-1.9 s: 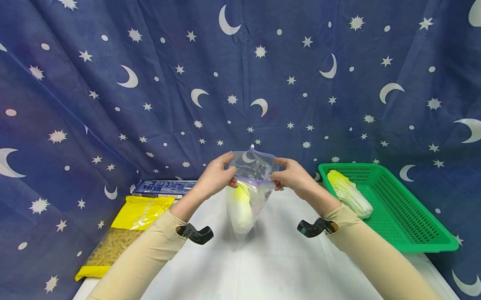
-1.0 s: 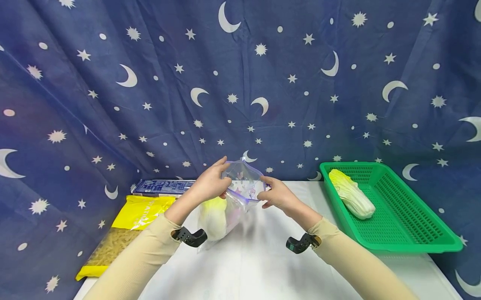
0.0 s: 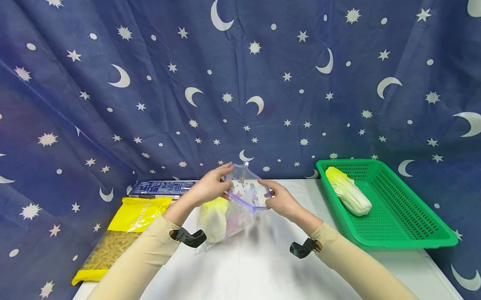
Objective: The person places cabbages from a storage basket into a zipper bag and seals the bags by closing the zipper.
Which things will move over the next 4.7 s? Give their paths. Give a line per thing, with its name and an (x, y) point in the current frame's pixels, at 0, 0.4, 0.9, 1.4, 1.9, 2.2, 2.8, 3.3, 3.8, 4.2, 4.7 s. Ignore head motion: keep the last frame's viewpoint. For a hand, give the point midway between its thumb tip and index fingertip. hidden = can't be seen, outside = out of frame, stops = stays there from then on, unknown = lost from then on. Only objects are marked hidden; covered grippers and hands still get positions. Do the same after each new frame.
clear zipper bag with purple seal: (234, 204) (235, 206) (239, 207) (241, 208) stops
left hand: (233, 177) (237, 180) (242, 184) (246, 187) (246, 188) stops
right hand: (263, 191) (265, 192) (266, 193) (279, 187) (317, 167) (329, 164) (344, 170) (347, 180) (347, 189) stops

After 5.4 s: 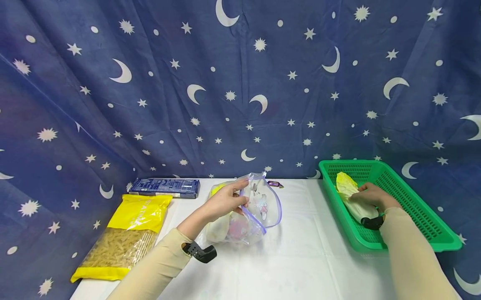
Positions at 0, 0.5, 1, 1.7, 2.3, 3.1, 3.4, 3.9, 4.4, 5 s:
small napa cabbage: (356, 197) (355, 198) (358, 189) (362, 176) (347, 166) (315, 171) (305, 176) (299, 181) (285, 195) (282, 206)

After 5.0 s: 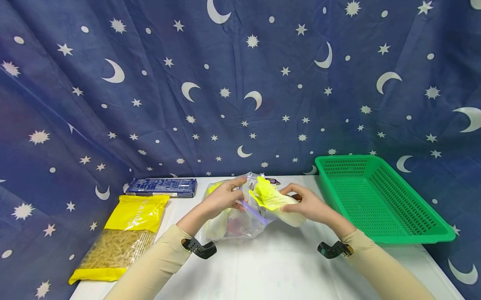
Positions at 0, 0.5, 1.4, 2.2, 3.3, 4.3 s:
small napa cabbage: (277, 203) (274, 207) (273, 207) (273, 209) (273, 208) (266, 203)
left hand: (245, 188) (247, 187) (250, 190) (255, 194) (258, 197) (257, 199)

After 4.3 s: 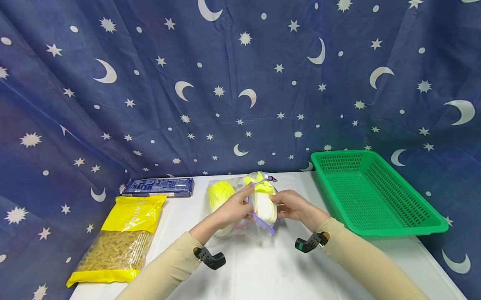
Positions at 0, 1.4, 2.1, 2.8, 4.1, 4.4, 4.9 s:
clear zipper bag with purple seal: (241, 212) (244, 208) (245, 208) (244, 207) (244, 195) (246, 191) (250, 187)
small napa cabbage: (221, 208) (221, 208) (221, 208) (221, 208) (226, 211) (229, 210) (237, 209)
small napa cabbage: (262, 201) (261, 203) (258, 206) (256, 205) (250, 185) stops
left hand: (253, 196) (254, 193) (252, 192) (247, 189) (231, 172) (230, 169) (229, 164)
right hand: (268, 199) (267, 205) (283, 198) (273, 205) (272, 176) (271, 171) (271, 162)

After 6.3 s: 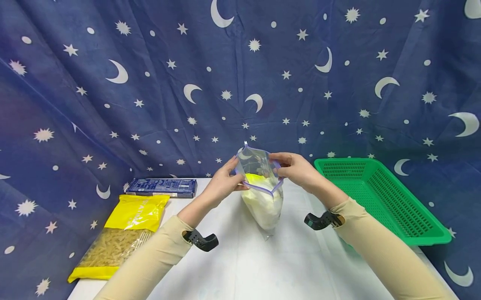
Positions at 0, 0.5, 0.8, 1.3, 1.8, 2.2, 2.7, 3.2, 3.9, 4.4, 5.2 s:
small napa cabbage: (261, 209) (262, 210) (261, 210) (261, 211) (258, 210) (257, 209) (260, 207) (263, 206) (262, 215) (261, 215) (262, 220)
left hand: (241, 168) (242, 168) (243, 167) (243, 164) (231, 151) (236, 146) (235, 153) (232, 159) (223, 163) (220, 165) (220, 168)
right hand: (271, 164) (273, 163) (275, 172) (273, 189) (274, 191) (274, 192) (288, 184) (301, 178) (304, 166) stops

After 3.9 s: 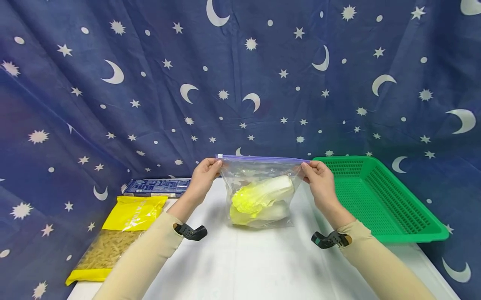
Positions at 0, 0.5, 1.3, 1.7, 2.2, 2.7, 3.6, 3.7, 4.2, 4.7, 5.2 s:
small napa cabbage: (260, 214) (259, 215) (260, 219) (261, 221) stops
right hand: (302, 165) (302, 161) (300, 162) (301, 165) (299, 150) (246, 157) (224, 165) (224, 166) (223, 167) (230, 169) (233, 168)

